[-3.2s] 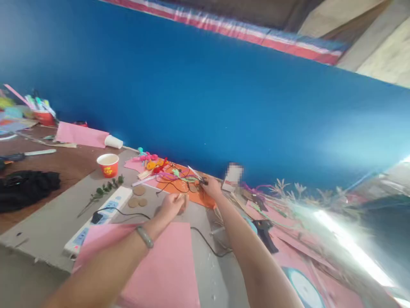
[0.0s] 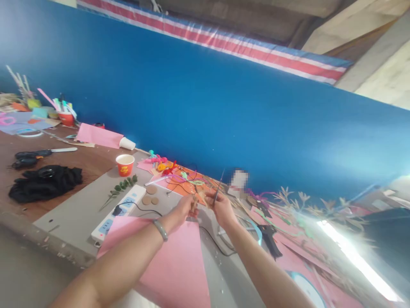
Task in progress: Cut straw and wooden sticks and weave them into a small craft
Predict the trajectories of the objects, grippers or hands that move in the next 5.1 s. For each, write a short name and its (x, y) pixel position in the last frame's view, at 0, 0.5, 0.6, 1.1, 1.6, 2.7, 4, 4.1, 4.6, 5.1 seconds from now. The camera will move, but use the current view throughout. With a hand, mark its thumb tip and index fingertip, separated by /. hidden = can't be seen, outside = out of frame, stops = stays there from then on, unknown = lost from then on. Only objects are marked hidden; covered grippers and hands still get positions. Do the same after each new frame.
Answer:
black-handled scissors: (217, 192) (223, 210) (225, 211) (235, 210) (254, 214) (243, 220) (264, 207) (270, 209) (249, 217) (247, 217)
small woven straw piece: (202, 198) (210, 211) (211, 212) (222, 209) (240, 203) hidden hidden hidden hidden hidden
left hand: (197, 198)/(198, 201) (209, 209)/(202, 210) (209, 210)/(203, 211) (202, 211)/(198, 206) (184, 205)/(189, 200) (202, 201)/(199, 208) stops
right hand: (205, 197)/(206, 195) (211, 212)/(212, 206) (214, 213)/(215, 207) (224, 214)/(223, 210) (243, 207)/(243, 202) (244, 227)/(250, 232) (254, 210)/(251, 210) (258, 210)/(255, 211) (248, 222)/(250, 228) (249, 223)/(249, 227)

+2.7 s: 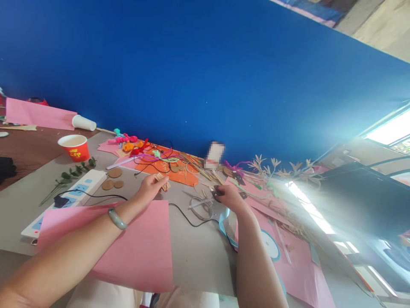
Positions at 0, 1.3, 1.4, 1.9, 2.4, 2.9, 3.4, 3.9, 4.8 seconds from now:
black-handled scissors: (214, 190) (235, 175) (241, 176) (222, 187) (221, 187) (224, 184) (212, 189) (211, 187) (201, 189)
right hand: (215, 197)/(220, 200) (226, 179)/(224, 180) (229, 179)/(227, 180) (221, 192)/(222, 196) (222, 192)/(222, 195) (214, 190)/(214, 192) (211, 195)/(217, 201) (210, 191)/(215, 198) (203, 194)/(206, 198)

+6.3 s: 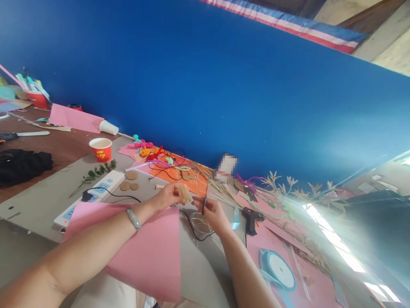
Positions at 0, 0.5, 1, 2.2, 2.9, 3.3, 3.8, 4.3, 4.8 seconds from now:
black-handled scissors: (204, 203) (197, 184) (203, 185) (163, 181) (164, 185) (168, 186) (172, 197) hidden hidden
small woven straw piece: (184, 193) (187, 189) (180, 181) (164, 169) (165, 172) (167, 172) (179, 181) hidden hidden
left hand: (189, 200)/(188, 192) (186, 193)/(183, 189) (179, 177)/(180, 184) (165, 166)/(161, 170) (167, 170)/(164, 173) (170, 170)/(168, 173) (178, 175)/(183, 176) (174, 185)/(170, 192) (172, 195)/(166, 203)
right hand: (195, 201)/(191, 201) (190, 194)/(191, 197) (194, 189)/(191, 197) (165, 188)/(163, 187) (175, 202)/(172, 202) (178, 191)/(176, 195) (173, 193)/(173, 188) (215, 222)/(196, 201) (195, 224)/(185, 208)

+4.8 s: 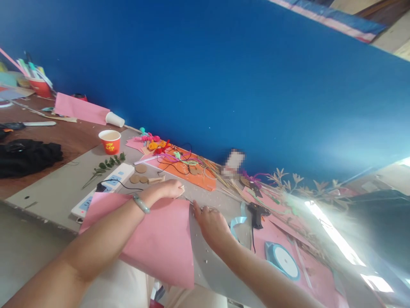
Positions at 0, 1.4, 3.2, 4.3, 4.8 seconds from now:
right hand: (205, 218)/(195, 202) (197, 220)/(188, 203) (195, 223)/(186, 203) (197, 221)/(190, 203) (193, 221)/(188, 203)

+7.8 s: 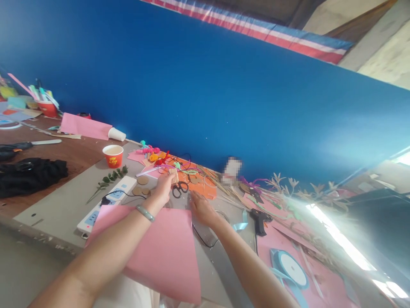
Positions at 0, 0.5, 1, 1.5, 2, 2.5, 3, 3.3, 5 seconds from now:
right hand: (191, 204)/(189, 195) (189, 205)/(182, 197) (190, 212)/(181, 204) (197, 209)/(187, 202) (203, 206)/(189, 203) (210, 206)/(200, 201) (208, 203)/(201, 202) (199, 199)/(191, 197) (195, 210)/(195, 208)

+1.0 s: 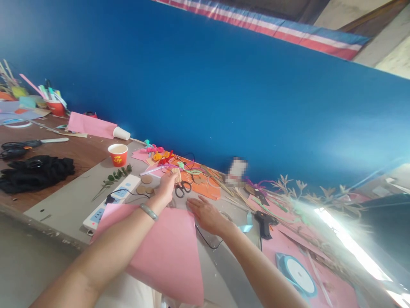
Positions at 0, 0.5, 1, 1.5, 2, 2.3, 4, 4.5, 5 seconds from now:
right hand: (193, 212)/(184, 204) (200, 210)/(190, 202) (206, 207)/(192, 203) (213, 206)/(203, 201) (211, 203)/(204, 202) (202, 199)/(194, 197) (198, 210)/(198, 208) (194, 204)/(197, 205) (203, 202)/(199, 204)

